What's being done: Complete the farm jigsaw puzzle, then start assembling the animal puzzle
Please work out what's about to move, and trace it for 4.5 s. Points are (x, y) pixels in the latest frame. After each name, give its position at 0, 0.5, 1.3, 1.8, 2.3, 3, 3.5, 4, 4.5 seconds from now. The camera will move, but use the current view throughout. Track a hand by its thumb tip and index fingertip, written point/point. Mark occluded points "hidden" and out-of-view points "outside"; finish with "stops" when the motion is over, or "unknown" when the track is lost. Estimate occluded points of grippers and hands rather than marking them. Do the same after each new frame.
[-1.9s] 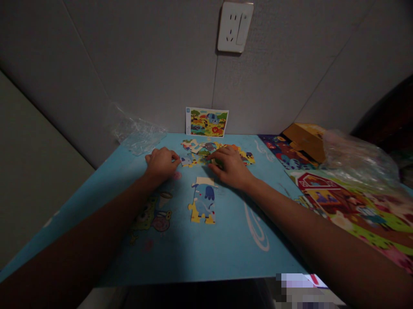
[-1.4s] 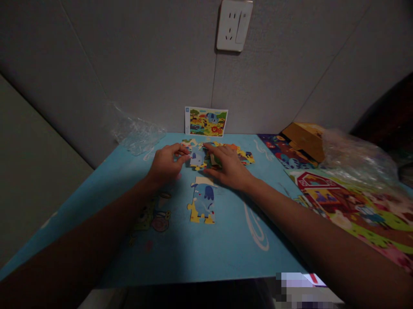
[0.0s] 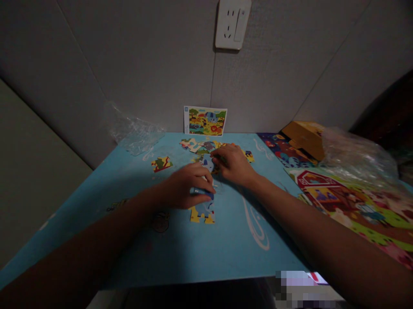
joined puzzle section with large blue elephant: (203, 201) (202, 199) (197, 189) stops
puzzle piece with small pale elephant: (206, 162) (209, 162) (216, 197) (218, 199) stops
left hand: (210, 200)/(214, 196) (204, 223)/(212, 200) (202, 205)/(206, 189) (205, 199)/(206, 186) (204, 199)/(206, 185) (204, 191)/(206, 185) (204, 200)/(203, 199) stops
right hand: (216, 160)/(211, 160) (219, 158)/(213, 157) (216, 185)/(206, 185) (218, 189)/(209, 185) (218, 190)/(210, 186) (218, 190)/(211, 185) (218, 190)/(210, 185) (218, 190)/(212, 185) (218, 192)/(218, 184)

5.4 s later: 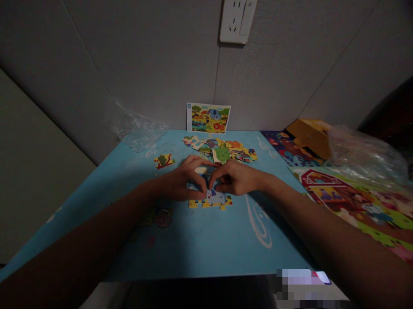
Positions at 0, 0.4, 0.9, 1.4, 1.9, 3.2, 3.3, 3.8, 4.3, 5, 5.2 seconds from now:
puzzle edge piece with green treetop: (221, 154) (221, 154) (221, 154) (221, 156) (221, 157) (208, 168) (208, 168) (208, 168) (208, 163) (217, 154) (227, 145)
left hand: (204, 199)/(205, 198) (204, 198)/(206, 198) (199, 174)/(204, 171) (203, 181)/(208, 177) (203, 179)/(208, 177) (202, 176)/(203, 160) (202, 176)/(203, 160) (201, 176)/(203, 160) (198, 169)/(203, 153) (199, 166)/(204, 154) (203, 174)/(206, 171)
right hand: (219, 191)/(209, 191) (216, 197)/(209, 200) (216, 198)/(211, 200) (219, 163)/(215, 155) (221, 164)/(216, 155) (206, 181)/(207, 161) (206, 182)/(207, 161) (206, 182)/(208, 161) (212, 166)/(212, 155) (219, 153)/(218, 145) (229, 144)/(231, 139)

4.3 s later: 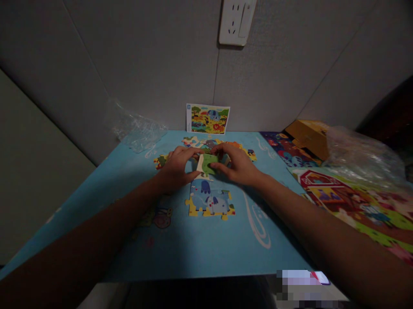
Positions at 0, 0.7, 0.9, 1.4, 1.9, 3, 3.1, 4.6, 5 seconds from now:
puzzle edge piece with green treetop: (207, 164) (216, 155) (227, 146) (229, 149) (228, 148) (231, 149) (231, 149) hidden hidden
yellow, green and red puzzle piece: (161, 161) (161, 161) (161, 161) (161, 161) (167, 160) (204, 161) (204, 161) (186, 158) (186, 158)
left hand: (198, 170)/(203, 154) (199, 166)/(204, 154) (203, 174)/(205, 171) (154, 145)/(156, 143) (172, 164)/(158, 164) (199, 170)/(202, 154) (199, 170)/(202, 154) (188, 141)/(184, 136) (180, 146)/(182, 148)
right hand: (212, 166)/(211, 156) (219, 153)/(218, 146) (229, 145)/(230, 140) (234, 146)/(236, 148) (233, 142)/(233, 145) (208, 163)/(221, 171) (207, 163)/(221, 171) (219, 151)/(220, 155) (219, 152)/(220, 156)

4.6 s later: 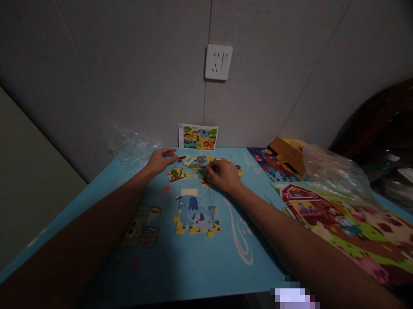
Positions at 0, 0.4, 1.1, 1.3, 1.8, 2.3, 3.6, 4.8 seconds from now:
cream puzzle piece with pink and blue patches: (184, 160) (179, 164) (182, 162) (181, 163) (179, 161) (198, 171) (201, 190) (195, 184)
left hand: (180, 157)/(177, 152) (172, 163)/(174, 164) (187, 173)/(188, 164) (190, 176)/(192, 164) (184, 172)/(184, 168) (196, 174)/(203, 161) (199, 203)/(196, 185) (190, 180)/(189, 183)
right hand: (209, 167)/(210, 171) (208, 168)/(209, 171) (207, 169)/(208, 173) (206, 170)/(207, 173) (206, 170)/(207, 173) (204, 171)/(204, 171) (199, 174)/(200, 175) (196, 179)/(198, 182)

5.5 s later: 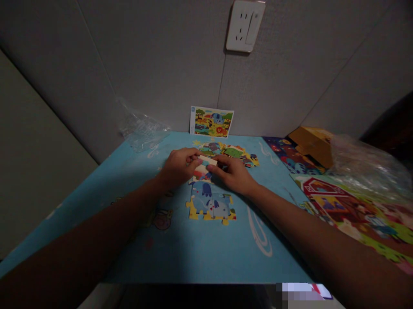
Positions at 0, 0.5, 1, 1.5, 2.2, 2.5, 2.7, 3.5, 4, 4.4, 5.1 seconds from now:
cream puzzle piece with pink and blue patches: (204, 168) (186, 183) (182, 185) (182, 184) (183, 183) (183, 183) (183, 183) (183, 183) (183, 183) (184, 183) (179, 185)
left hand: (200, 161)/(203, 159) (187, 173)/(183, 175) (186, 188)/(187, 177) (184, 190)/(188, 182) (187, 191)/(186, 179) (186, 191)/(187, 180) (186, 191)/(189, 180) (185, 191)/(187, 180) (187, 191)/(189, 180) (190, 189)/(189, 179) (193, 171)/(190, 172)
right hand: (207, 167)/(208, 170) (206, 178)/(203, 176) (207, 177)/(204, 179) (207, 177)/(204, 178) (207, 178)/(205, 180) (207, 178)/(205, 180) (207, 178)/(206, 180) (207, 179)/(205, 181) (207, 179)/(205, 180) (207, 180)/(204, 180) (221, 164)/(219, 158)

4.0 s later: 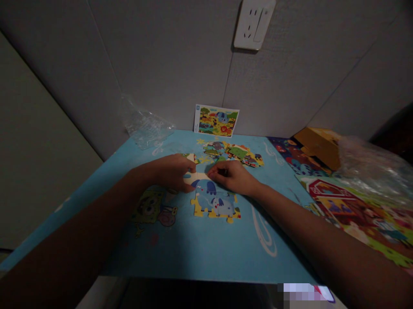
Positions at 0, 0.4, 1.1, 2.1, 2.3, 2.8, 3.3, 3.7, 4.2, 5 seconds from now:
green puzzle piece with pale striped edge: hidden hidden (223, 161) (221, 162) (214, 158) (212, 158) (191, 157) stops
left hand: (191, 188)/(192, 178) (194, 187)/(193, 177) (198, 169)/(194, 171) (202, 173)/(206, 154) (203, 169)/(208, 156) (207, 168)/(211, 153) (182, 155)/(188, 150) (180, 160)/(185, 158) (186, 163)/(186, 156) (185, 162)/(187, 160)
right hand: (211, 177)/(209, 179) (211, 178)/(208, 178) (225, 163)/(224, 157) (218, 171)/(216, 156) (219, 161)/(218, 162) (219, 157)/(217, 159) (219, 166)/(218, 159) (218, 168)/(220, 163) (219, 168)/(217, 160) (218, 168)/(220, 158)

